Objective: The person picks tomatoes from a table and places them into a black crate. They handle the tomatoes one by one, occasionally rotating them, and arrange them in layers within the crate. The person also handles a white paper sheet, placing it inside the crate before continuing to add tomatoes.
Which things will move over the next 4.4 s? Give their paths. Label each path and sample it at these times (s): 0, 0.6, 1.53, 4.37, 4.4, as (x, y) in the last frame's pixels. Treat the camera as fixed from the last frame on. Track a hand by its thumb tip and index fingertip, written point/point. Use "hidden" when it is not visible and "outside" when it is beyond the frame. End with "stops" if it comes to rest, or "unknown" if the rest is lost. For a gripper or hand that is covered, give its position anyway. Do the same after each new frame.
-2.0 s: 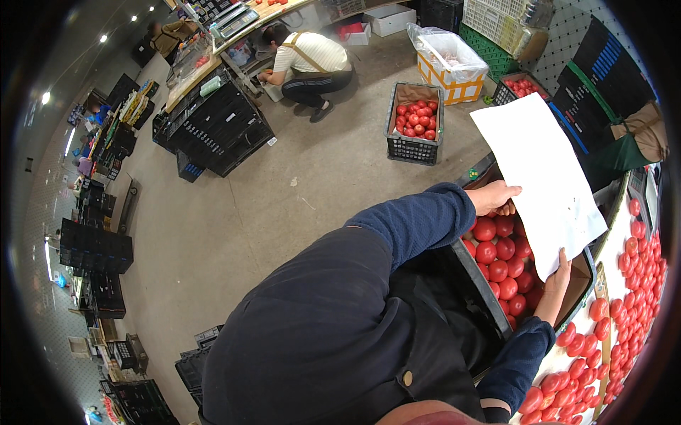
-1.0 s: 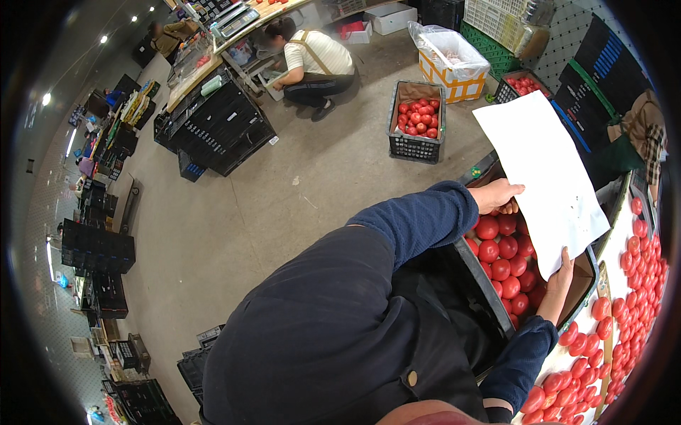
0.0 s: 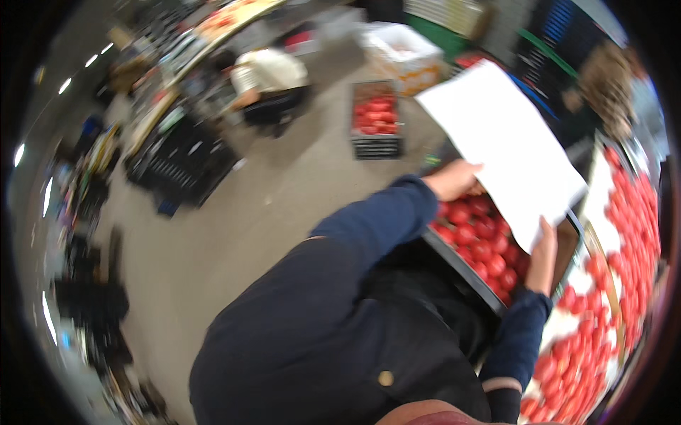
white paper sheet: (505, 149) (537, 163) outside hidden hidden
left hand: (485, 161)/(488, 178) (479, 163)/(484, 171) (469, 222)/(469, 226) (508, 188)/(509, 191) (508, 188)/(509, 191)
right hand: (541, 219)/(541, 209) (556, 231)/(558, 219) outside (518, 256)/(520, 258) (518, 256)/(520, 258)

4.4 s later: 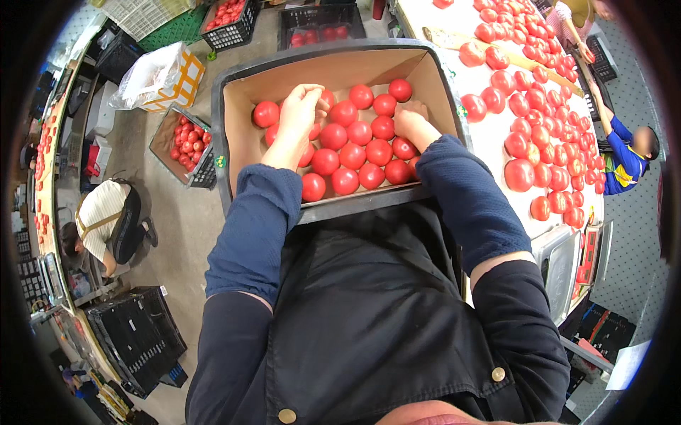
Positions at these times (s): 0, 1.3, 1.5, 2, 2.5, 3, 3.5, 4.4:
large orange-red tomato: (325, 100) (319, 98) (324, 96) (314, 96) (308, 99) (302, 106) (305, 110) (278, 89)
red tomato: (384, 104) (384, 104) (384, 104) (384, 104) (375, 105) (393, 101) (387, 105) (364, 97)
left hand: (316, 91)/(321, 90) (305, 80)/(325, 85) (297, 78)/(328, 78) (297, 80)/(320, 77) (290, 84)/(301, 81) (288, 86)/(305, 86) (292, 87)/(307, 89) (253, 77)/(276, 70)
right hand: (398, 118)/(401, 117) (374, 85)/(371, 75) (399, 85)/(400, 86) (385, 116)/(388, 110) (372, 111)/(385, 93) (386, 93)/(393, 82) (385, 96)/(391, 86) (368, 81)/(370, 79)

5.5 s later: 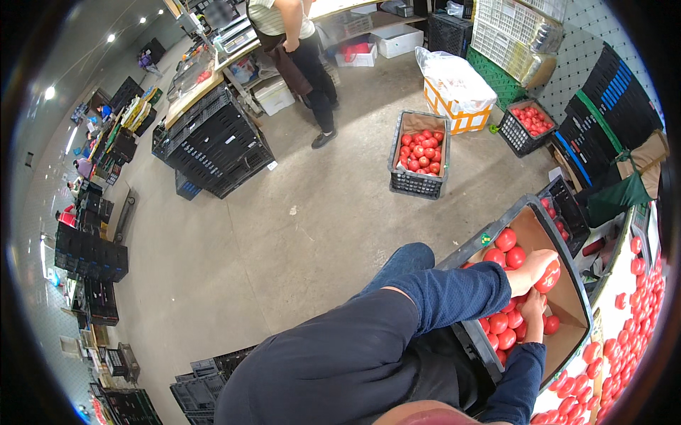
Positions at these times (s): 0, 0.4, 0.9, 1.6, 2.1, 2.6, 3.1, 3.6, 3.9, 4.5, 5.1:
red tomato: (530, 295) (526, 293) (564, 300) (534, 308) hidden hidden hidden hidden hidden hidden hidden
red tomato: hidden hidden hidden hidden (516, 281) (505, 271) (520, 272) (515, 245) (534, 247) (532, 243) (532, 250)
red tomato: hidden hidden hidden hidden (513, 309) (513, 309) (513, 309) (513, 309) (513, 309) (523, 286) (565, 294)
left hand: (553, 253)/(556, 264) (549, 250)/(549, 255) (546, 248)/(547, 259) (557, 229)/(566, 249) (540, 223)/(543, 232) (533, 220)/(536, 225) (532, 224)/(531, 229) (525, 217)/(525, 220) (541, 231)/(541, 242) (533, 216)/(541, 229) (537, 218)/(539, 233)
right hand: (518, 309)/(533, 287) (521, 300)/(537, 285) (582, 299)/(568, 285) (564, 290)/(547, 277) (582, 394)/(586, 393) (500, 283)/(509, 264) (529, 274)/(529, 265) (503, 264)/(515, 256) (543, 260)/(535, 258) (488, 278)/(500, 262) (560, 271)/(547, 261)

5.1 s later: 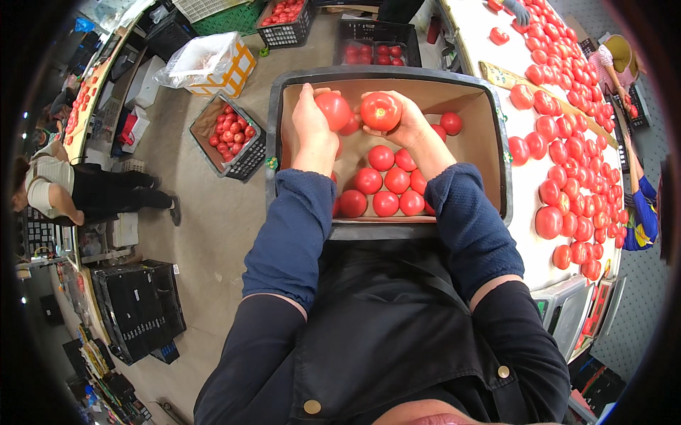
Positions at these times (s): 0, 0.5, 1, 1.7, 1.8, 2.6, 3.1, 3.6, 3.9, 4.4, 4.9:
red tomato: (331, 110) (352, 123) (378, 135) (597, 182) hidden hidden hidden hidden hidden hidden hidden
red tomato: (380, 110) (384, 86) (375, 105) hidden hidden hidden hidden hidden hidden hidden hidden
red tomato: (397, 180) (397, 180) (397, 180) (397, 180) (397, 180) (418, 177) (423, 151) (397, 126) (381, 118) (369, 114) (369, 118)
red tomato: (368, 180) (368, 180) (368, 180) (368, 180) (368, 180) (368, 180) (368, 180) (368, 180) (389, 181) (396, 132) (416, 144)
left hand: (304, 86)/(323, 91) (332, 87)/(353, 97) (311, 81)/(337, 75) (321, 86)/(328, 85) (328, 85)/(333, 84) (334, 89)/(338, 88) (351, 92)/(358, 96) (389, 102)/(401, 109) (369, 94)/(382, 101) (359, 94)/(369, 98) (359, 96)/(372, 101)
right hand: (383, 88)/(362, 97) (404, 70)/(375, 65) (366, 99)/(350, 104) (604, 190)/(591, 166) (603, 181)/(593, 165) (414, 181)/(420, 175) (426, 136)/(419, 145) (418, 131)/(416, 135) (393, 182)/(397, 175) (418, 115)/(403, 117) (415, 111)/(400, 120)

